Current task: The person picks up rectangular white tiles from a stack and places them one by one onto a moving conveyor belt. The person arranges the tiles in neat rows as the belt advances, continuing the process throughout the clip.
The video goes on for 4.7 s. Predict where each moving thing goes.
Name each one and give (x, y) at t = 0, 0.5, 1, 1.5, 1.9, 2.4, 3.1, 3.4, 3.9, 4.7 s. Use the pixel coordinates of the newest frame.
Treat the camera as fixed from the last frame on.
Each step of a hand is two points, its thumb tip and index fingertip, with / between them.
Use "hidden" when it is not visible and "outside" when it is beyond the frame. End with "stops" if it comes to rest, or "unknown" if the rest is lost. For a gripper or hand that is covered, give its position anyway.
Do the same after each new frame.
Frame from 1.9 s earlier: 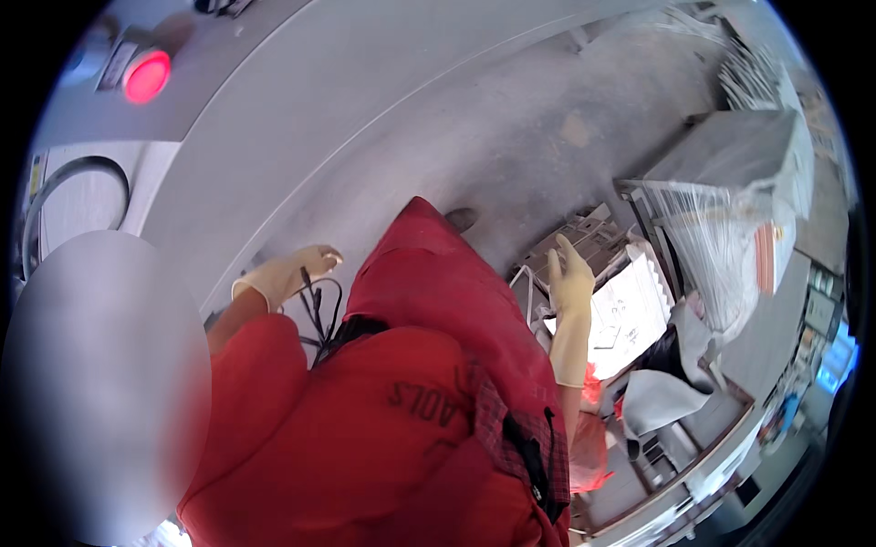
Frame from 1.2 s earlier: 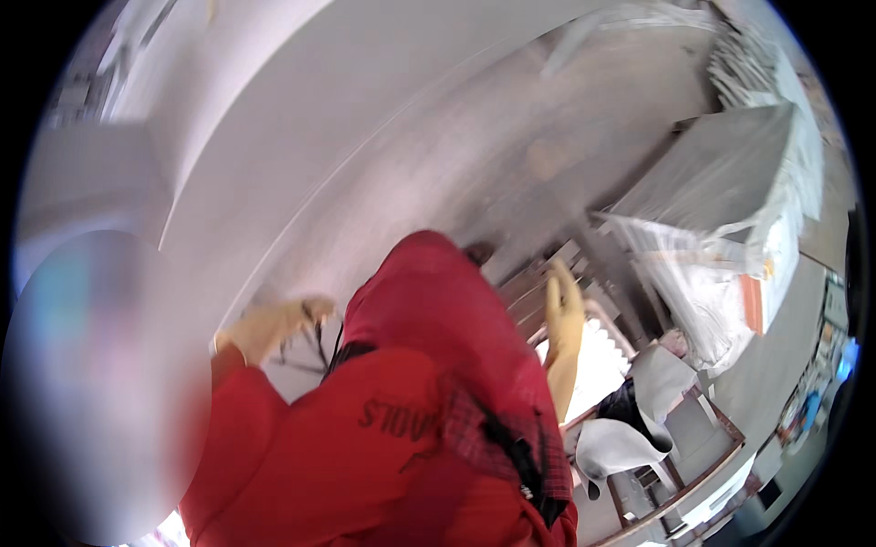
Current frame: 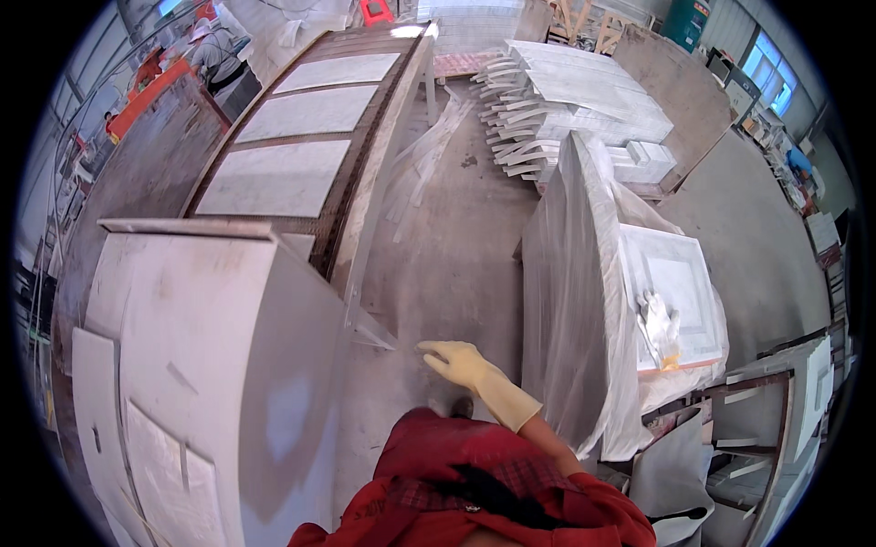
white marble tile: (582, 85) (582, 85) (582, 85) (582, 85) (582, 85) (582, 85) (573, 91) (572, 90) (572, 68) (483, 14)
left hand: (330, 502)/(337, 501) (349, 371)/(355, 375) (391, 263)/(394, 272) (413, 222)/(413, 232) (447, 138)/(445, 143) (512, 77)/(510, 80) (534, 81)/(526, 90) (542, 72)/(538, 85) (559, 64)/(558, 74) (478, 18)/(476, 28)
right hand: (428, 359)/(423, 345) (443, 250)/(440, 245) (457, 177)/(454, 181) (488, 129)/(486, 133) (523, 106)/(522, 112) (573, 106)/(571, 117) (573, 117)/(567, 123) (585, 115)/(578, 122) unknown

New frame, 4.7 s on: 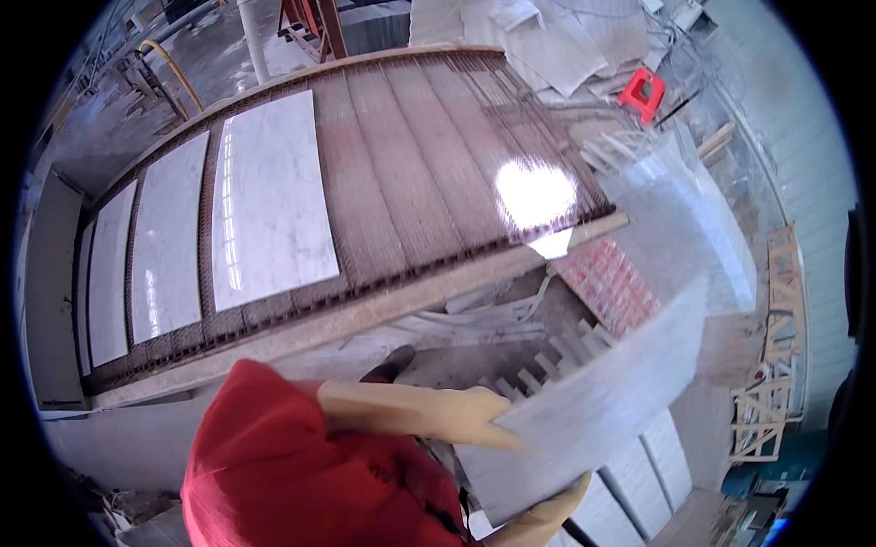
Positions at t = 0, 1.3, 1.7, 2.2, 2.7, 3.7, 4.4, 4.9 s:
white marble tile: (589, 410) (382, 131) (394, 148) (383, 160) stops
white marble tile: (558, 528) (558, 528) (558, 528) (558, 528) (558, 528) (558, 528) outside outside
left hand: (513, 445)/(502, 425) (361, 205)/(370, 216) (340, 230)/(339, 251) (279, 229)/(285, 234) (324, 220)/(336, 227) (524, 464)/(510, 466) (552, 478)/(530, 475) (565, 539)/(554, 532)
right hand: (591, 468)/(575, 444) (465, 145)/(472, 160) (465, 146)/(468, 162) (465, 158)/(468, 164) (595, 143)/(613, 132) outside outside outside

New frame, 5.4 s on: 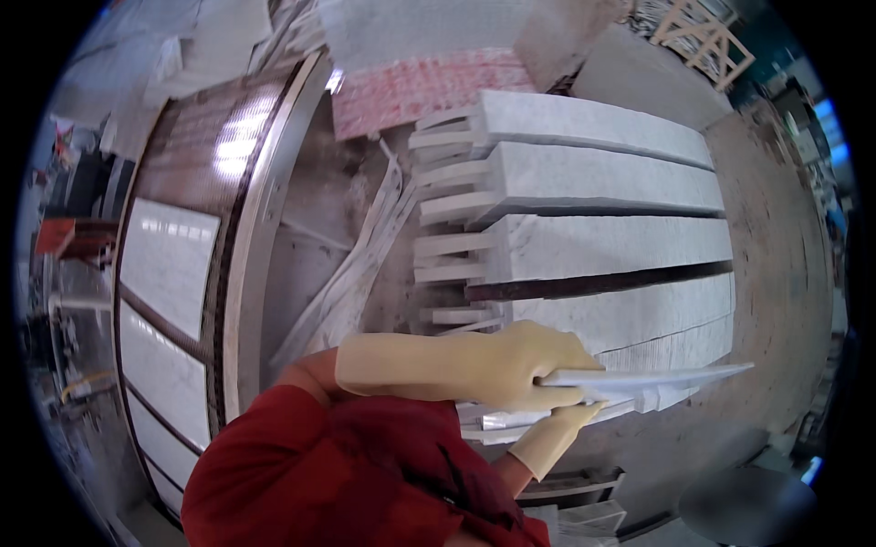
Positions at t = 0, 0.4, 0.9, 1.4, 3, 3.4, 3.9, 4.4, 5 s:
white marble tile: (630, 382) (526, 264) (253, 110) (187, 141) (209, 153) stops
left hand: (572, 395)/(600, 378) (327, 315)/(358, 273) (151, 229)/(156, 208) (178, 216)/(184, 223) (225, 235)/(232, 237) (226, 216)/(232, 214) (228, 253)/(231, 255) (213, 252)/(201, 258) (236, 245)/(221, 236)
right hand: (607, 394)/(595, 379) (591, 296)/(572, 282) (369, 81)/(367, 88) (232, 87)/(238, 99) (191, 99)/(194, 102) (181, 98)/(176, 105) (225, 79)/(224, 80) (242, 114)/(237, 113) (253, 156)/(240, 158)

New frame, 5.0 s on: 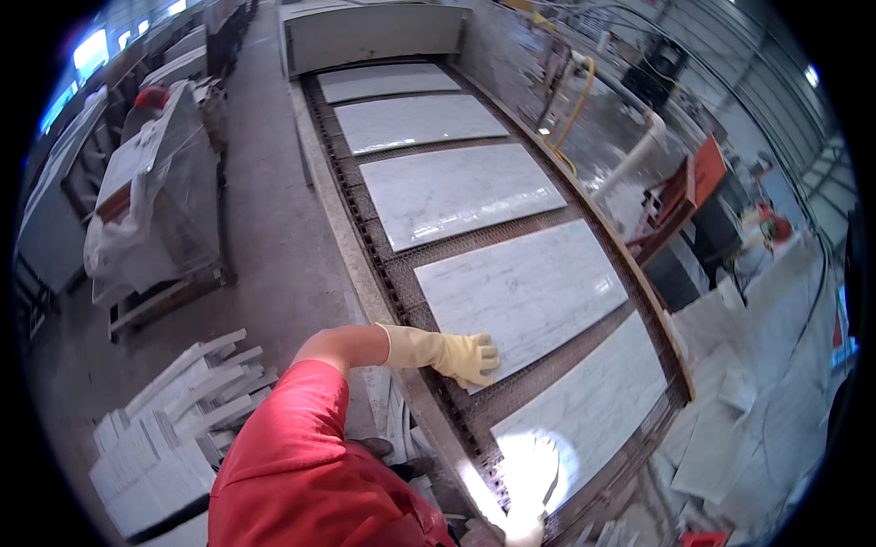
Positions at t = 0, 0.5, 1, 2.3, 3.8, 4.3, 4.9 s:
white marble tile: (523, 294) (520, 295) (530, 273) stops
left hand: (462, 385)/(486, 379) (466, 386)/(490, 377) (476, 412)/(499, 409) outside/(545, 546) outside outside outside
right hand: (521, 462)/(535, 450) (529, 444)/(538, 434) (572, 539)/(597, 530) outside outside outside outside

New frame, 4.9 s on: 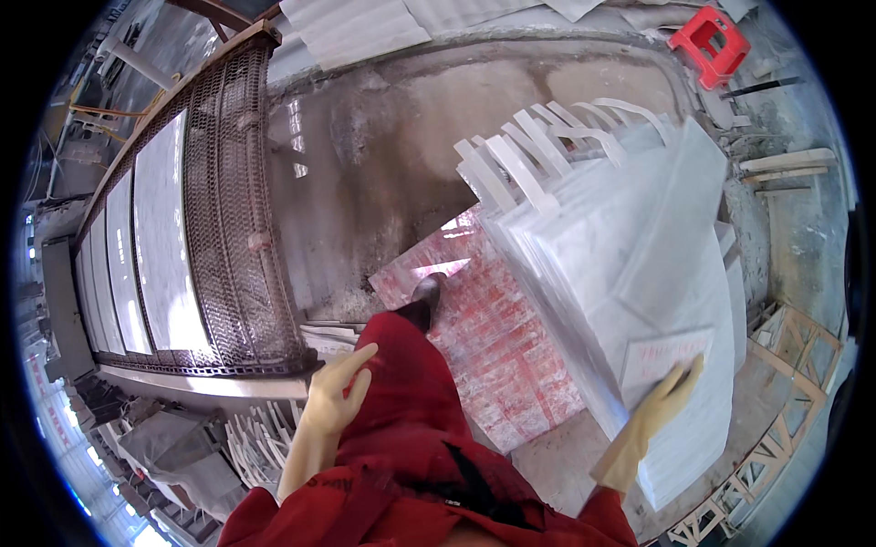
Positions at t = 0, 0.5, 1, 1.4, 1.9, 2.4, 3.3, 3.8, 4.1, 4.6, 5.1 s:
left hand: (367, 374)/(371, 350) (374, 361)/(377, 331) (394, 358)/(398, 324) (280, 321)/(276, 282) (210, 222)/(207, 197) (228, 69)/(229, 66) (279, 6)/(263, 15) outside outside/(471, 4) (619, 30)/(618, 44) (681, 51)/(686, 67)
right hand: (683, 365)/(702, 358) (683, 362)/(700, 354) (678, 358)/(696, 352) (717, 333)/(719, 337) outside (307, 10)/(300, 10) outside (320, 4)/(315, 18) outside/(394, 7) (509, 20)/(506, 39) (489, 30)/(488, 48)

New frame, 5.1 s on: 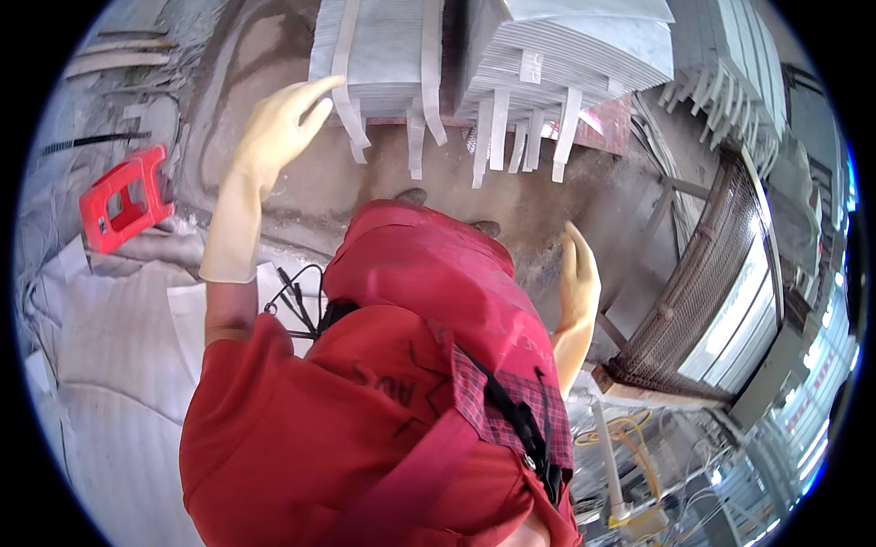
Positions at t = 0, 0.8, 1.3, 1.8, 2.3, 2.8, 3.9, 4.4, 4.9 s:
narrow white marble tile: (589, 11) (589, 11) (589, 11) (589, 11) (589, 11) (589, 11) outside outside (639, 3)
left hand: (329, 107)/(340, 83) (387, 148)/(397, 142) (292, 225)/(296, 238) (346, 232)/(366, 216) (350, 179)/(363, 173) (332, 280)/(345, 278) outside outside outside
right hand: (570, 239)/(570, 225) (621, 255)/(616, 248) (608, 222)/(604, 216) (593, 155)/(588, 150) (592, 192)/(589, 188) (585, 185)/(583, 177) (607, 119)/(588, 102) (581, 42)/(536, 34) (662, 20)/(610, 14)

